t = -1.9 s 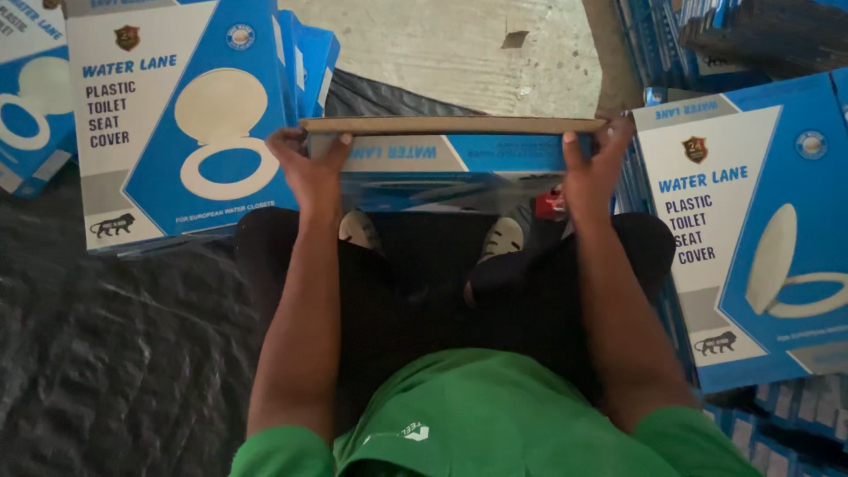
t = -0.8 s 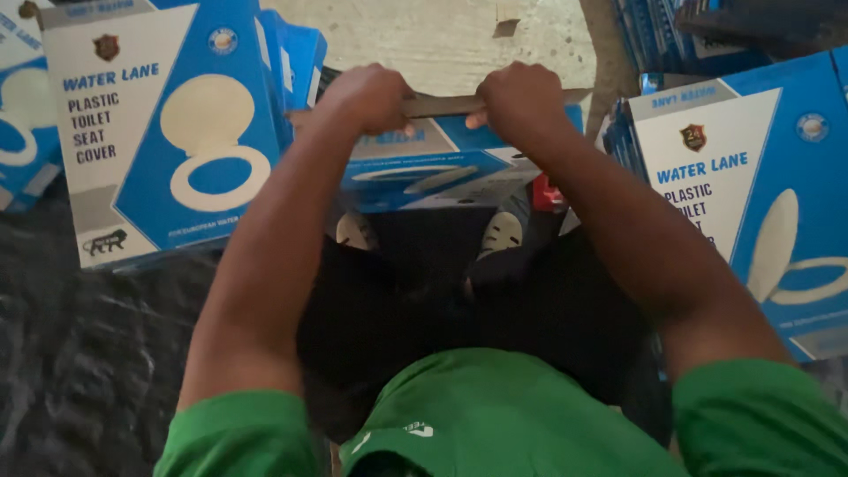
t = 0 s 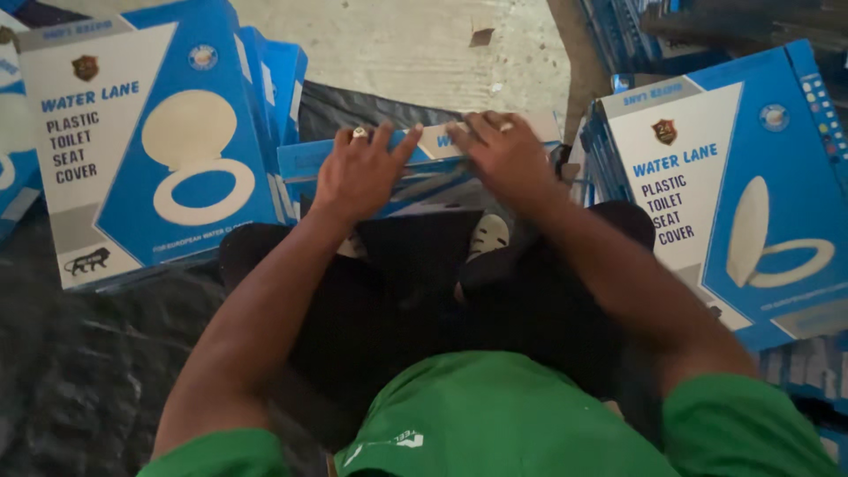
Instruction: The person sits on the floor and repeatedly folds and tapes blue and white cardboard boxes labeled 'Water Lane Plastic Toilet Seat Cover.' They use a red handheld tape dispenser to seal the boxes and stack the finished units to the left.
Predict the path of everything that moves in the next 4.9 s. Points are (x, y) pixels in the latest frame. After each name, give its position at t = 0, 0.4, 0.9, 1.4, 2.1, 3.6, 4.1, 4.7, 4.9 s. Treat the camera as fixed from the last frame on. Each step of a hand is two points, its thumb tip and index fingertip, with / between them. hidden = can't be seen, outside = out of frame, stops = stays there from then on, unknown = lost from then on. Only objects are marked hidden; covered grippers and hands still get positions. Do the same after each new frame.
blue and white toilet seat cover box: (424, 164) (421, 166) (412, 170) (417, 169) (439, 140) (423, 142) stops
left hand: (401, 168)/(416, 126) (435, 183)/(425, 110) (435, 165)/(443, 121) (446, 160)/(459, 111) (432, 159)/(458, 116) (414, 166)/(434, 120) (404, 164)/(426, 119) (411, 161)/(437, 112) (424, 157)/(443, 115)
right hand: (470, 162)/(451, 124) (482, 174)/(490, 110) (460, 174)/(464, 119) (466, 156)/(467, 110) (548, 213)/(555, 212) (532, 219)/(532, 217) (525, 222)/(526, 219) (529, 215)/(527, 220) (561, 209)/(554, 210)

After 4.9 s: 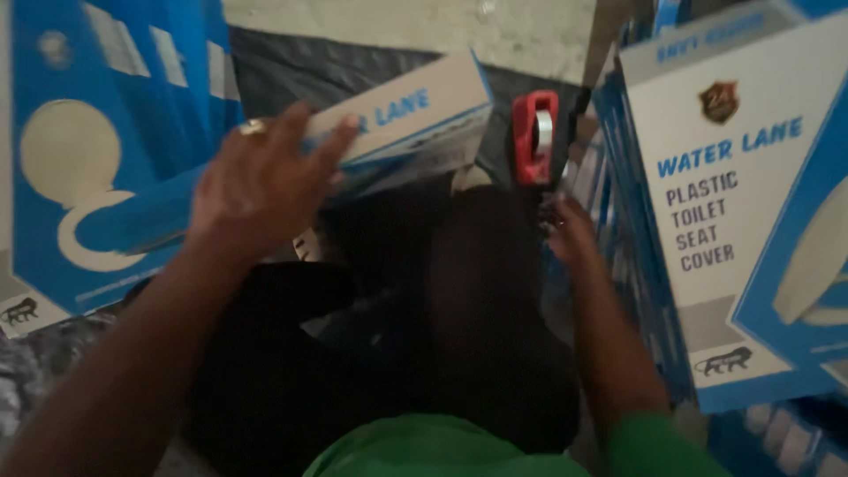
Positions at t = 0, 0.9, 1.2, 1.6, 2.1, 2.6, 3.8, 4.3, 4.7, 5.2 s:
blue and white toilet seat cover box: (318, 166) (293, 211) (296, 210) (295, 208) (309, 196) (299, 200) (318, 172) (326, 132) (363, 122) (345, 137)
left hand: (323, 188)/(342, 124) (332, 219)/(341, 163) (331, 215)/(347, 163) (324, 209)/(354, 163) (331, 208)/(351, 160) (335, 209)/(352, 155) (275, 227)/(275, 154) (263, 184)/(267, 123) (283, 193)/(284, 138) (281, 194)/(268, 146)
right hand: (561, 193)/(553, 193) (477, 145)/(478, 144) (473, 140)/(475, 151) (469, 132)/(480, 149) (479, 150)/(499, 118) (463, 119)/(475, 95) (417, 97)/(377, 47) (561, 171)/(571, 160) (530, 183)/(539, 177) (522, 176)/(535, 179)

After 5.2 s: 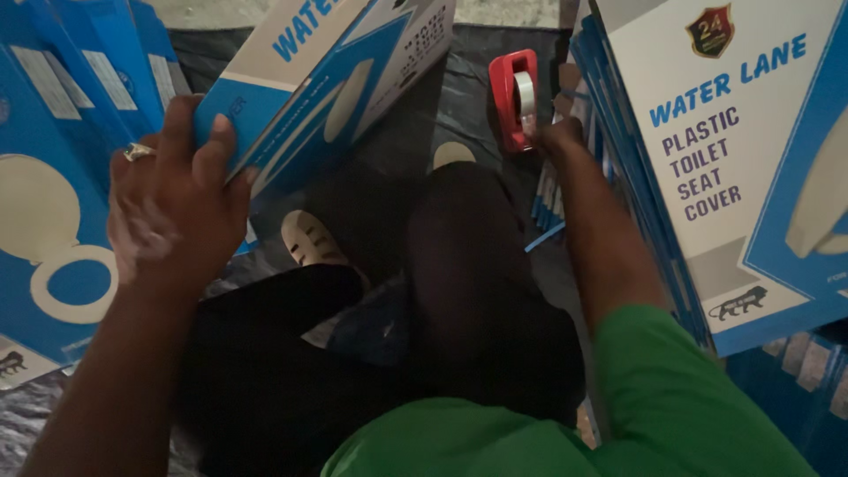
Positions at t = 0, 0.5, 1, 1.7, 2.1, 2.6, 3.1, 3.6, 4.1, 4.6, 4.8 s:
blue and white toilet seat cover box: (311, 99) (295, 100) (294, 111) (302, 99) (288, 102) (275, 107) (293, 101) (311, 94) (284, 112) (267, 128) (281, 118)
left hand: (249, 176)/(220, 120) (238, 176)/(225, 125) (227, 173)/(202, 127) (232, 163)/(213, 113) (246, 170)/(236, 110) (240, 168)/(248, 120) (246, 167)/(252, 119) (251, 170)/(253, 115) (253, 174)/(256, 126) (257, 180)/(254, 133) (250, 166)/(232, 132)
right hand: (527, 129)/(541, 131) (536, 138)/(535, 133) (536, 163)/(537, 158) (536, 160)/(534, 162) (563, 91)/(554, 82) (350, 67)/(355, 70) (354, 70)/(362, 77) (377, 66)/(409, 53) (358, 74)/outside (298, 56)/outside (322, 127)/(259, 75)

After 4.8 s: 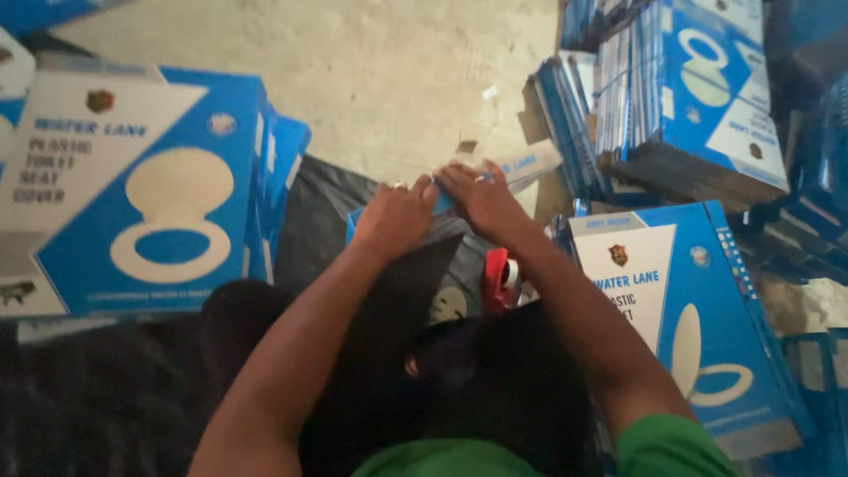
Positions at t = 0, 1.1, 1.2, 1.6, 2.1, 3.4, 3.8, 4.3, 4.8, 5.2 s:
blue and white toilet seat cover box: (450, 199) (444, 203) (448, 202) (458, 185) (455, 189) (437, 193) (431, 193) (432, 194) (458, 183) (442, 180)
left hand: (429, 213)/(428, 194) (384, 231)/(384, 203) (383, 224)/(384, 199) (372, 208)/(374, 180) (367, 218)/(381, 190) (361, 212)/(377, 192) (358, 212)/(359, 192) (349, 212)/(363, 190) (380, 211)/(382, 184) (379, 217)/(377, 189)
right hand: (457, 213)/(443, 177) (430, 209)/(409, 184) (430, 208)/(416, 178) (566, 285)/(562, 282) (506, 293)/(507, 292) (520, 299)/(522, 303) (502, 313)/(505, 314) (501, 305)/(500, 310) (566, 237)/(563, 238) (425, 200)/(423, 204)

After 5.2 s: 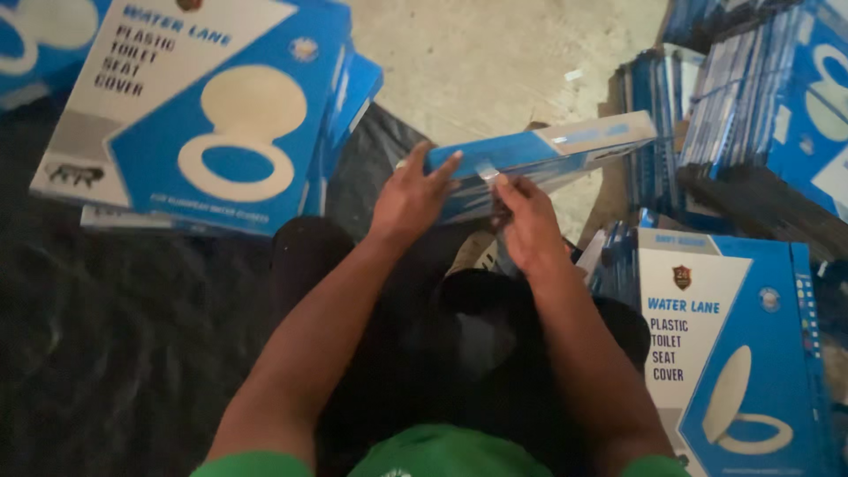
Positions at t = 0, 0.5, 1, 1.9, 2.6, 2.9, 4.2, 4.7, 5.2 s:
blue and white toilet seat cover box: (530, 162) (524, 157) (526, 157) (535, 163) (525, 166) (535, 166) (212, 126) (224, 119) (421, 197)
left hand: (453, 186)/(460, 155) (456, 184)/(463, 152) (458, 186)/(463, 154) (456, 187)/(467, 156) (461, 189)/(467, 155) (479, 192)/(464, 154) (237, 187)/(239, 187) (239, 183)/(243, 184) (273, 232)/(273, 222)
right hand: (504, 179)/(500, 183) (509, 170)/(507, 174) (494, 173)/(492, 177) (470, 198)/(506, 180) (523, 129)/(526, 121) (519, 281)/(525, 274) (487, 321)/(491, 311) (487, 317)/(489, 311) (656, 353)/(691, 359)

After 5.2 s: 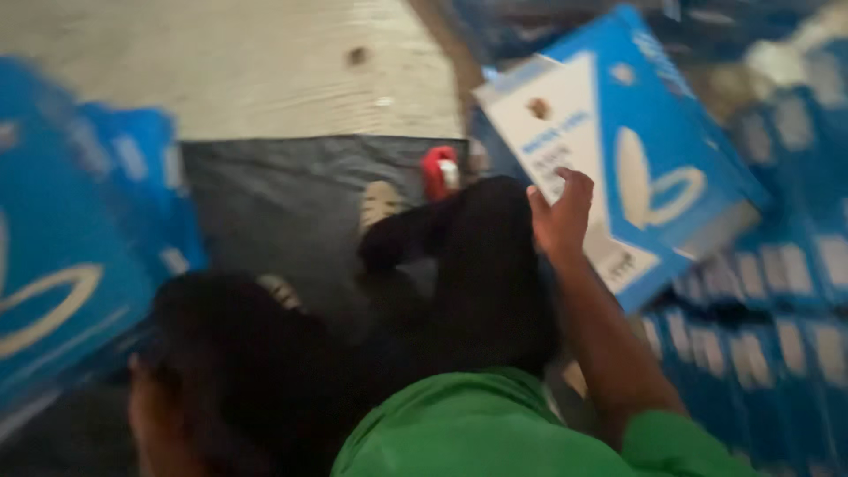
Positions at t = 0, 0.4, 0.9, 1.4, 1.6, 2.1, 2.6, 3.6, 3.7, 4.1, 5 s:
flat blue and white toilet seat cover box: (623, 159) (616, 163) (616, 165) (622, 166) (637, 166) (621, 64) (312, 220) (310, 197) (308, 194) (302, 196) (280, 206)
left hand: (146, 358)/(150, 347) (179, 302)/(160, 304) (184, 293)/(174, 298) (183, 290)/(178, 288) (190, 275)/(184, 280) (221, 245)/(183, 227) (164, 201)/(119, 195) (177, 206)/(133, 203) (180, 202)/(125, 206) (185, 198)/(136, 210) (191, 211)/(147, 211)
right hand: (534, 193)/(564, 175) (624, 273)/(645, 277) (630, 266)/(671, 296) (626, 271)/(652, 283) (652, 269)/(668, 266) (710, 173)/(759, 152) (408, 164)/(402, 138) (397, 118)/(456, 94) (398, 117)/(454, 89) (373, 133)/(395, 99) (340, 143)/(324, 143)

